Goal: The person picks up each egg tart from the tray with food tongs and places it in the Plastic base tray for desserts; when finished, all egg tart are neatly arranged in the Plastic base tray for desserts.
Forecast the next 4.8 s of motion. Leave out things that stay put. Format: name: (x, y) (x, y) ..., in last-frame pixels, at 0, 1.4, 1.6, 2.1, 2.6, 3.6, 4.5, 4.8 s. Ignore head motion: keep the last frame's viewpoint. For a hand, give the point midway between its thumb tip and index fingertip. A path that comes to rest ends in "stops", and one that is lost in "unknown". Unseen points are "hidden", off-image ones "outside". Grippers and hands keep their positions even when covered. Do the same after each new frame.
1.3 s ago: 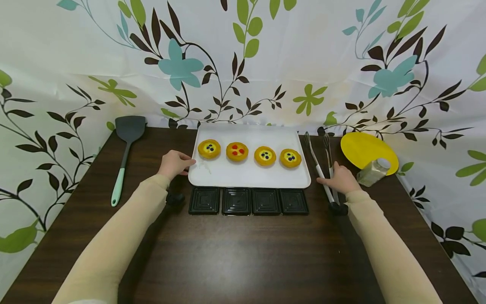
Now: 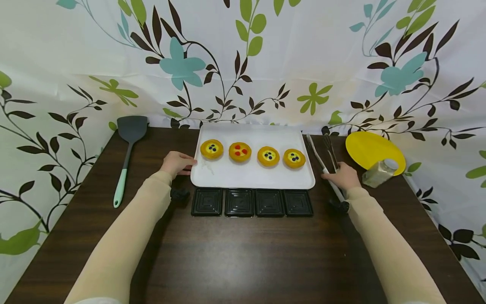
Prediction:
metal food tongs: (330, 168) (328, 179) (326, 178) (325, 176) (324, 177) (335, 189) (340, 218) (339, 218)
egg tart with blueberries: (294, 159) (294, 159) (294, 159) (294, 159) (293, 158) (301, 169) (300, 198) (300, 198)
right hand: (333, 171) (334, 183) (332, 180) (330, 178) (328, 179) (340, 194) (342, 222) (342, 222)

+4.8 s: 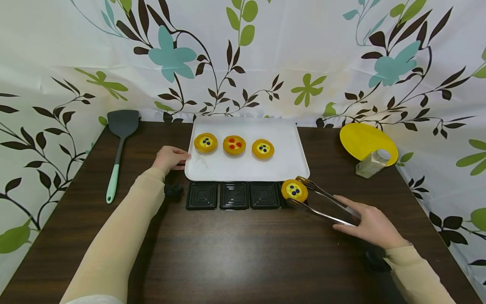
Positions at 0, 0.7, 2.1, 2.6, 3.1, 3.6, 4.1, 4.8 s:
metal food tongs: (333, 209) (333, 204) (331, 203) (329, 200) (333, 207) (336, 200) (314, 170) (295, 159)
right hand: (335, 213) (336, 208) (334, 206) (333, 205) (337, 210) (339, 203) (318, 174) (297, 161)

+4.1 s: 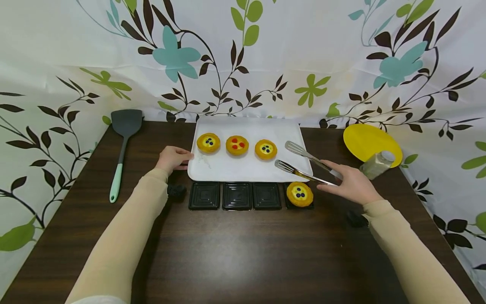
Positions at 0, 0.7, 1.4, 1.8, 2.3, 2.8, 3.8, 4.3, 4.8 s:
metal food tongs: (317, 171) (298, 160) (306, 168) (312, 185) (311, 202) (311, 203) (312, 203) (309, 188) (288, 161)
egg tart with blueberries: (266, 149) (265, 150) (269, 154) (272, 170) (269, 189) (267, 193) stops
right hand: (322, 175) (300, 162) (309, 171) (315, 188) (312, 204) (312, 206) (313, 205) (310, 191) (289, 163)

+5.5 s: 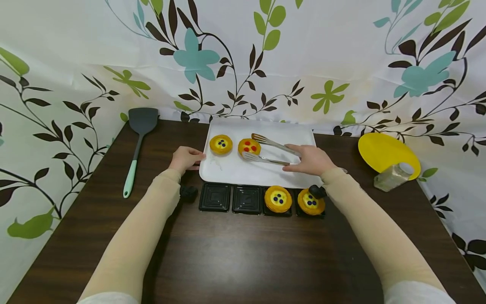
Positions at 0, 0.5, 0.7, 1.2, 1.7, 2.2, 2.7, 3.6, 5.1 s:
metal food tongs: (286, 157) (286, 164) (288, 172) (292, 189) (293, 202) (294, 202) (294, 201) (280, 165) (259, 153)
egg tart with red berries: (249, 149) (247, 155) (247, 161) (247, 180) (247, 193) stops
right hand: (284, 158) (285, 166) (287, 173) (290, 193) (291, 205) (292, 204) (293, 205) (276, 166) (255, 154)

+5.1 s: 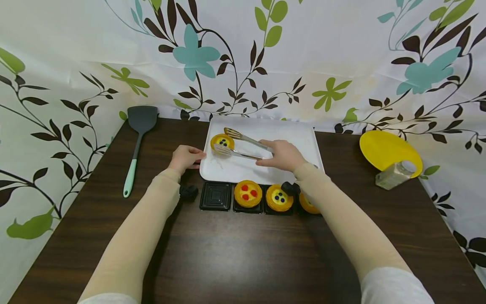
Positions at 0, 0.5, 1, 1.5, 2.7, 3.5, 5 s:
metal food tongs: (260, 152) (262, 171) (264, 192) (263, 198) (263, 199) (269, 191) (339, 175)
egg tart with blueberries: (222, 145) (219, 163) (217, 186) (216, 194) stops
right hand: (256, 153) (259, 172) (260, 195) (260, 202) (259, 203) (266, 194) (340, 173)

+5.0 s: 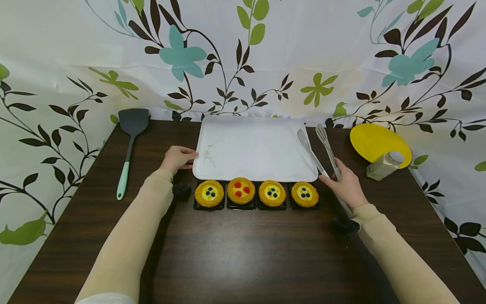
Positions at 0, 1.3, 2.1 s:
right hand: (329, 167) (335, 159) (330, 167)

